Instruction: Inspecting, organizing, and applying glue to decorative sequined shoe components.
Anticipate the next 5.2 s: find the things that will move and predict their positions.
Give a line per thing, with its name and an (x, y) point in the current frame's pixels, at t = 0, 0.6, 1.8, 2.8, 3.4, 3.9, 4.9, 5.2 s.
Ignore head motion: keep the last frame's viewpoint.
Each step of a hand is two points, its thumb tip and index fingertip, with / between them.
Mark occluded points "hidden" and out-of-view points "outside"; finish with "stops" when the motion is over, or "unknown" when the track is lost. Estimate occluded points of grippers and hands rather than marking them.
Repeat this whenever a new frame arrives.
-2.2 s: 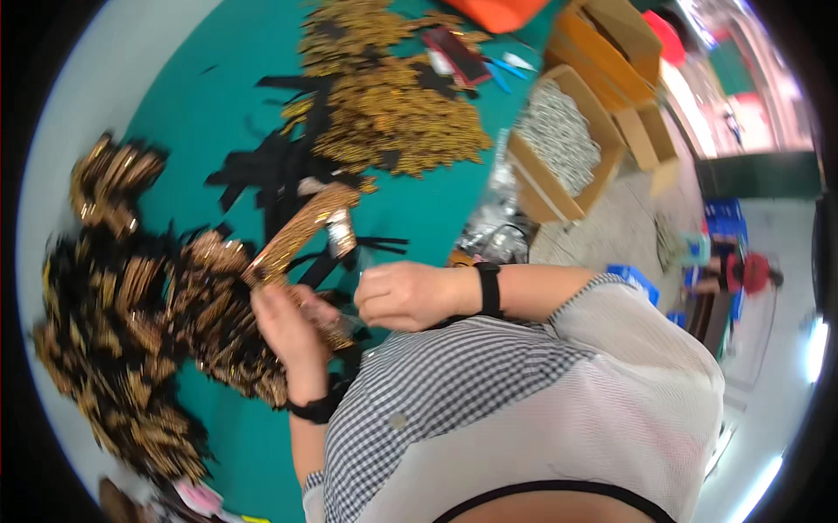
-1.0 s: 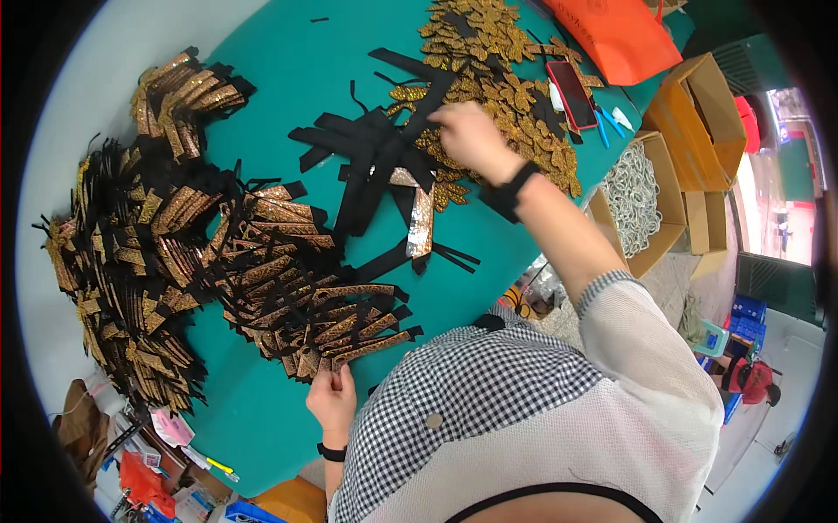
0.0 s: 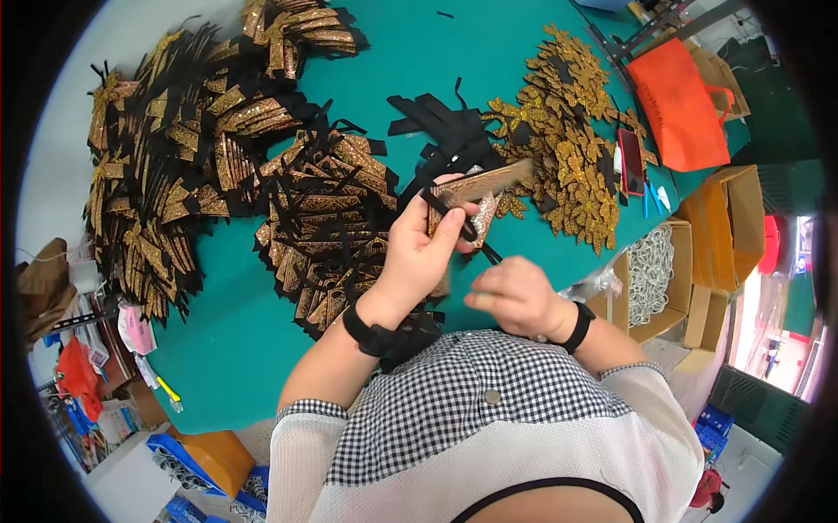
gold sequined V-shaped strap: (461, 191) (425, 251) (372, 321) hidden hidden hidden hidden hidden
gold sequined V-shaped strap: hidden hidden hidden (497, 141) (455, 216) (451, 239) (380, 310) (352, 320)
clear plastic film: hidden (420, 291) (604, 275) hidden hidden hidden hidden hidden
clear plastic film: hidden hidden hidden hidden hidden hidden (551, 283) (585, 274)
left hand: (460, 212)/(464, 187) (396, 245)/(425, 250) (339, 331)/(335, 341) (443, 233)/(433, 196) (452, 232)/(467, 221) (430, 238)/(450, 239) (356, 314)/(358, 301) (330, 323)/(321, 318)
right hand: (488, 304)/(474, 298) (447, 306)/(437, 299) (610, 280)/(607, 281) (505, 152)/(512, 148) (476, 213)/(482, 193) (529, 154)/(532, 151) (574, 261)/(577, 257) (599, 273)/(602, 275)

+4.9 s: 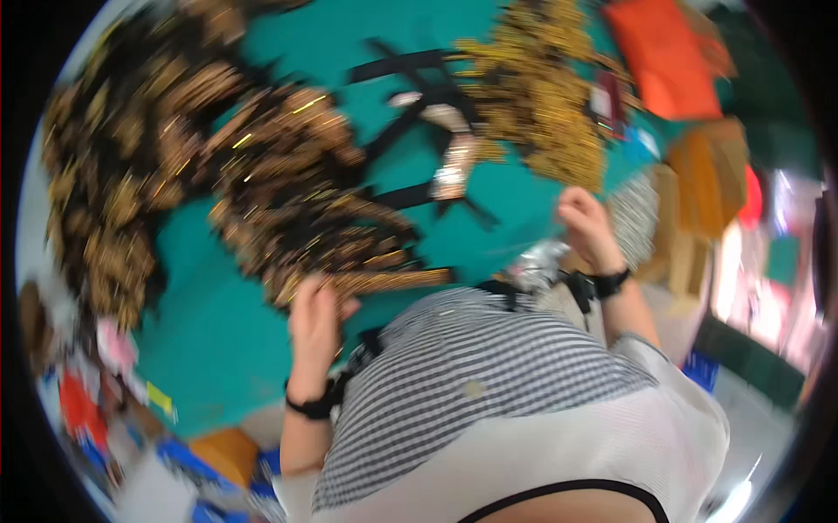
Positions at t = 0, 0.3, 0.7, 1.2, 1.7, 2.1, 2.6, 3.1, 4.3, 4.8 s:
gold sequined V-shaped strap: (351, 282) (323, 295) (339, 302) hidden hidden hidden hidden hidden hidden hidden
gold sequined V-shaped strap: (416, 105) (416, 105) (416, 105) (409, 88) (435, 113) (427, 201) (394, 158) (373, 263) (379, 291) hidden
gold sequined V-shaped strap: (426, 61) (426, 61) (426, 61) (426, 61) (426, 61) (426, 61) (426, 61) (426, 61) (445, 73) (401, 196)
clear plastic film: (537, 233) (567, 219) (610, 202) hidden hidden hidden hidden hidden hidden hidden
left hand: (325, 291)/(326, 276) (300, 304)/(289, 299) (324, 312)/(318, 325) (350, 322)/(342, 310) (434, 154)/(423, 99) (404, 161)/(435, 167) (326, 150)/(363, 162) (333, 239)/(307, 203) (359, 266)/(339, 252) (385, 190)/(407, 179)
right hand: (560, 208)/(563, 204) (582, 217)/(585, 219) (602, 199)/(611, 200) (409, 105)/(426, 92) (448, 123)/(444, 117) (439, 172)/(435, 149) (489, 266)/(494, 260) (566, 209)/(568, 203) (445, 95)/(447, 71) (433, 186)/(428, 152)

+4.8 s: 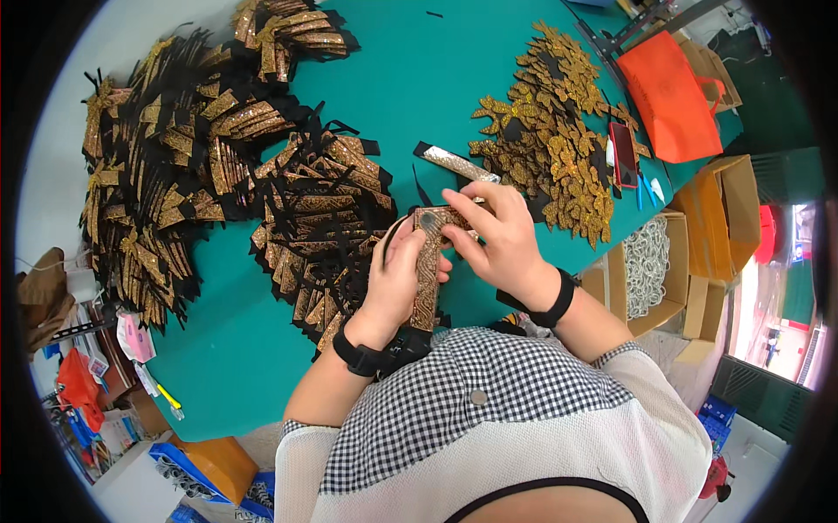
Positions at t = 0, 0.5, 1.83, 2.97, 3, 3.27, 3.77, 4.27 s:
gold sequined V-shaped strap: (431, 233) (431, 239) (433, 233) (481, 234) (480, 234) (462, 208) (412, 289) (374, 295)
clear plastic film: hidden hidden hidden hidden hidden (455, 246) (586, 279) hidden
left hand: (418, 227)/(436, 220) (411, 232)/(432, 236) (409, 220)/(410, 225) (466, 222)/(487, 224) (464, 223)/(487, 221) (433, 200)/(443, 209) (365, 289)/(362, 270) (350, 288)/(338, 284)
right hand: (457, 227)/(455, 198) (450, 248)/(454, 219) (581, 281)/(581, 280) (477, 238)/(486, 220) (476, 239)/(485, 225) (464, 277)/(471, 273) (590, 281)/(592, 281) (630, 277)/(634, 270)

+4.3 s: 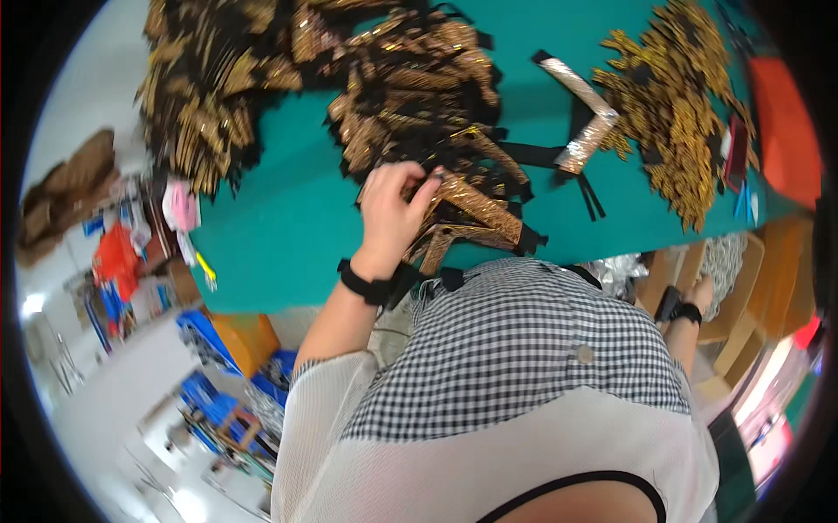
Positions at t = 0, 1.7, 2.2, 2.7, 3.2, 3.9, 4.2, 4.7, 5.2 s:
gold sequined V-shaped strap: (458, 194) (449, 155) hidden hidden hidden hidden hidden hidden hidden
left hand: (433, 180)/(420, 173) (366, 300)/(346, 240) unknown
right hand: (701, 278)/(706, 273) (523, 244)/(524, 222) (534, 223)/(534, 207) (579, 201)/(574, 114) unknown

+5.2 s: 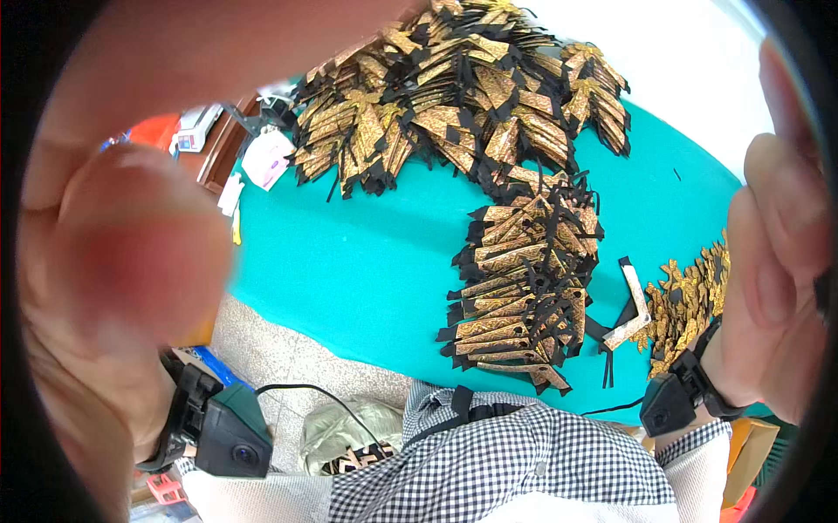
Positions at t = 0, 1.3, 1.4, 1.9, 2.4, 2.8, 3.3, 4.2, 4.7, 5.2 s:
gold sequined V-shaped strap: (640, 318) (642, 309) (651, 302) (652, 322) (625, 307) (504, 353) (488, 343) (588, 378) hidden hidden
gold sequined V-shaped strap: (601, 332) (601, 332) (601, 332) (601, 332) (601, 332) (601, 332) (601, 332) (620, 341) (600, 332) (539, 366)
clear plastic film: hidden hidden hidden hidden (576, 360) (598, 446) hidden hidden hidden hidden
left hand: (155, 238)/(173, 89) (582, 346)/(593, 330) (591, 336)/(602, 320) (639, 334)/(632, 331) (610, 292)/(602, 304) (495, 339)/(495, 336) (475, 336)/(468, 324) (607, 358)/(638, 328) (618, 300)/(616, 347) (506, 383)/(517, 366)
right hand: (779, 406)/(729, 44) (627, 314)/(643, 318) (638, 313)/(656, 312) (642, 348)/(661, 328) (585, 385)/(590, 382) (593, 455)/(593, 458) (631, 425)/(641, 442) (619, 357)/(624, 361) (623, 358)/(647, 338) (550, 393)/(562, 374)

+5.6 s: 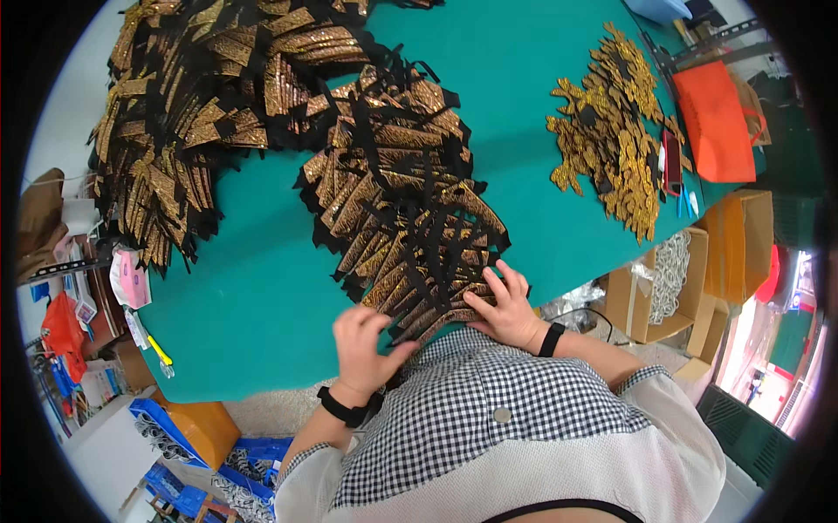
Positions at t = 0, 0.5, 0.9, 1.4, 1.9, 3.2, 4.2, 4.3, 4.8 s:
pile of gold sequined straps: (403, 203) (404, 199) (422, 174) (445, 130) (448, 117) (450, 103) (446, 113) stops
left hand: (411, 344)/(387, 322) (331, 176)/(312, 162) (382, 147)/(353, 131) (392, 92)/(362, 86) (463, 267)/(438, 208) unknown
right hand: (475, 325)/(462, 299) (468, 314)/(457, 296) (477, 295)/(475, 269) (509, 196)/(506, 167) (487, 229)/(503, 183) (509, 192)/(518, 161) (548, 283)/(535, 275) (546, 282)/(534, 274) (543, 288)/(542, 272)

